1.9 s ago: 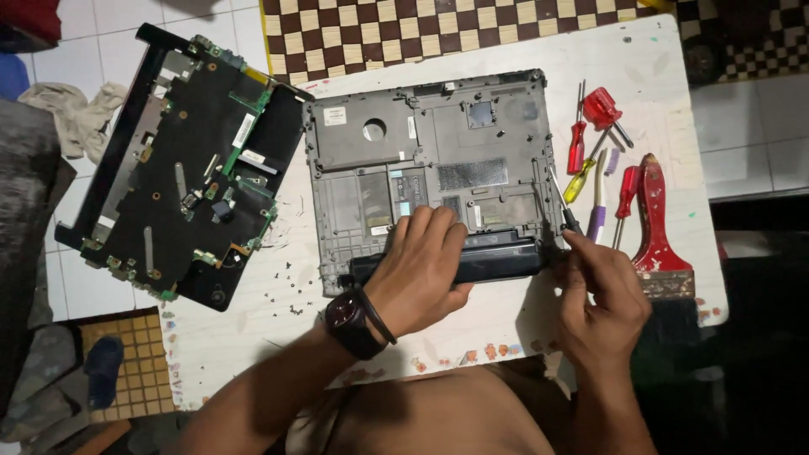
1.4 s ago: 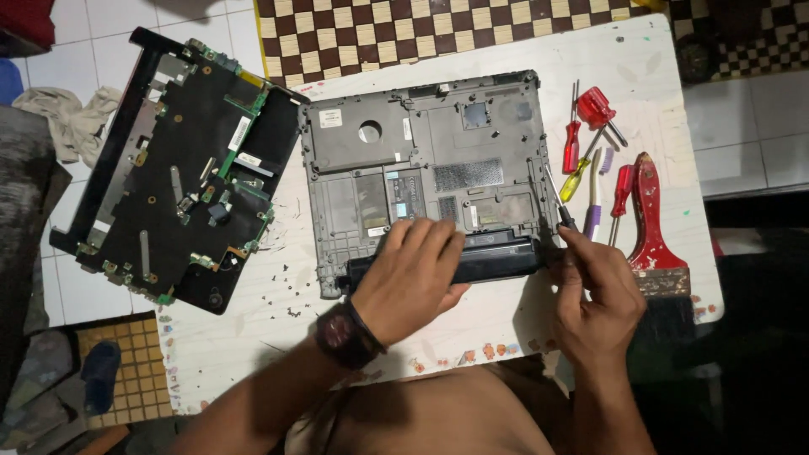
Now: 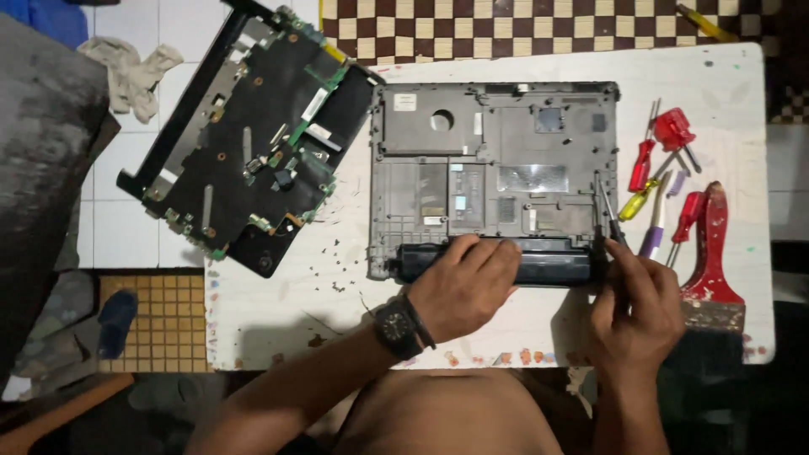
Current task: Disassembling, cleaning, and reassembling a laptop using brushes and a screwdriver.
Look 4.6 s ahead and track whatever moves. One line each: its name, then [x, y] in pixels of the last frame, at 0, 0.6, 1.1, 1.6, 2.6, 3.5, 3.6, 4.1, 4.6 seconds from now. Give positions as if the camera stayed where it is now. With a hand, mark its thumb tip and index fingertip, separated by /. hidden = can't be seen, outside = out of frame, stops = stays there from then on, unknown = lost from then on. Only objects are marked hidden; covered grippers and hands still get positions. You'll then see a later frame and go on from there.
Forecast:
red and black handled screwdriver: [616, 230] [623, 233] [537, 294] [468, 278] [422, 268] [413, 265] stops
left hand: [512, 281]/[520, 247] [499, 312]/[494, 266] [396, 290]/[390, 255] [393, 290]/[388, 254] [376, 278]/[386, 256] [369, 279]/[384, 256] [368, 282]/[381, 260] [370, 280]/[384, 262] [381, 278]/[383, 263]
right hand: [616, 286]/[617, 242] [620, 282]/[625, 242] [526, 302]/[540, 277] [473, 287]/[476, 262] [422, 275]/[427, 255] [417, 273]/[413, 262] [416, 270]/[412, 255] [413, 267]/[411, 256] [406, 267]/[423, 256]

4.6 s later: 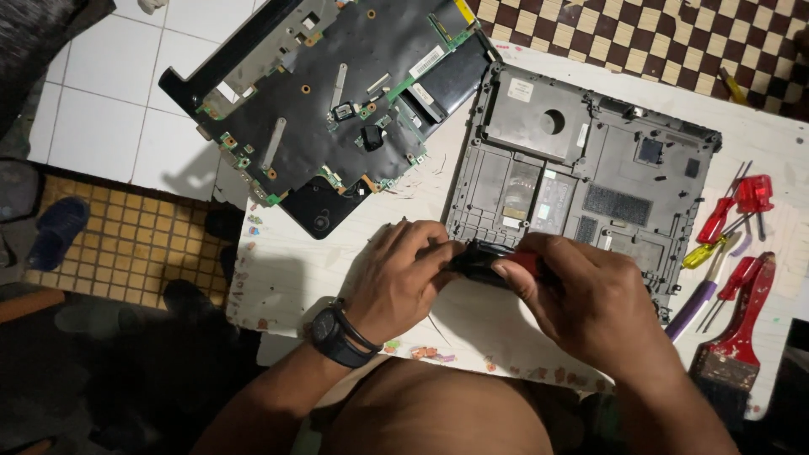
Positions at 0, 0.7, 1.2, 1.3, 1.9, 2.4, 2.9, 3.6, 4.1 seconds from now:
red and black handled screwdriver: [508, 262] [493, 262] [480, 277] [474, 271] [478, 277] [479, 270] [474, 261] stops
left hand: [442, 267]/[454, 253] [451, 265]/[459, 250] [447, 289]/[476, 256] [430, 279]/[467, 239] [453, 296]/[490, 270] [472, 277]/[478, 266] [473, 280]/[474, 262] [479, 278]/[487, 261] [489, 277]/[475, 252]
right hand: [501, 269]/[522, 261] [513, 292]/[494, 264] [512, 302]/[465, 255] [510, 294]/[468, 248] [513, 307]/[489, 273] [504, 305]/[490, 240] [485, 294]/[518, 255] [494, 297]/[510, 243] [496, 289]/[503, 271]

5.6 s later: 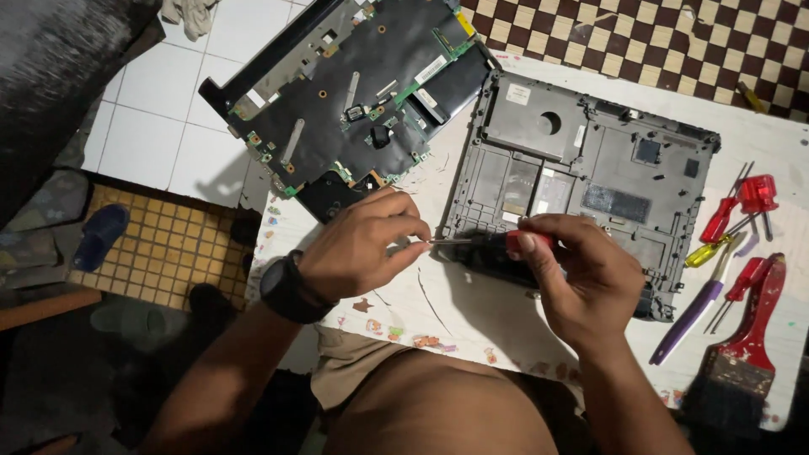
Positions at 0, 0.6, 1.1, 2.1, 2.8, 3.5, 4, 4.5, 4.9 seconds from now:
red and black handled screwdriver: [498, 243] [548, 254] [560, 258] [547, 262] [546, 267] [660, 329] [658, 333] [657, 337] [650, 335]
small metal bracket: hidden [448, 249] [448, 249] [448, 249] [448, 249] hidden hidden hidden [469, 246]
left hand: [422, 246]/[422, 244] [411, 237]/[413, 226] [433, 250]/[438, 237] [432, 247]/[434, 242] [431, 250]/[428, 248] [475, 285]/[483, 229] [507, 286]/[517, 231] [472, 258]/[481, 238] [465, 250]/[475, 241]
right hand: [522, 243]/[529, 228] [588, 259]/[599, 240] [599, 263]/[611, 247] [583, 269]/[594, 252] [581, 272]/[594, 256] [734, 293]/[714, 274] [645, 309]/[642, 283] [628, 317]/[643, 296] [613, 315]/[636, 293]

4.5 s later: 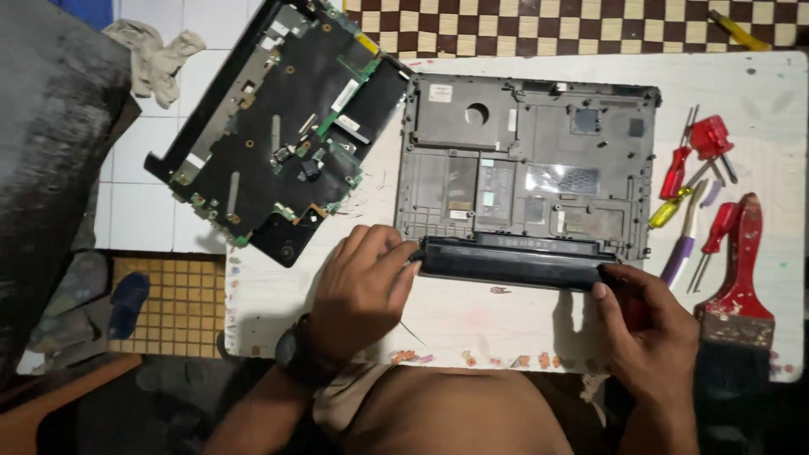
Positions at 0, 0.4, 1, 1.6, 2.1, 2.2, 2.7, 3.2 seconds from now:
small metal bracket: hidden [408, 255] [407, 251] [348, 232] hidden hidden hidden hidden
left hand: [412, 266]/[416, 246] [406, 259]/[413, 249] [409, 256]/[409, 252] [365, 236]/[369, 231] [287, 202]/[291, 203] [281, 194]/[284, 196] [280, 192]/[279, 191] [495, 304]/[494, 247]
right hand: [599, 294]/[612, 268] [585, 294]/[606, 266] [584, 293]/[607, 268] [583, 292]/[605, 269] [583, 294]/[607, 273] [584, 295]/[608, 273] [585, 295]/[605, 274] [580, 306]/[605, 270]

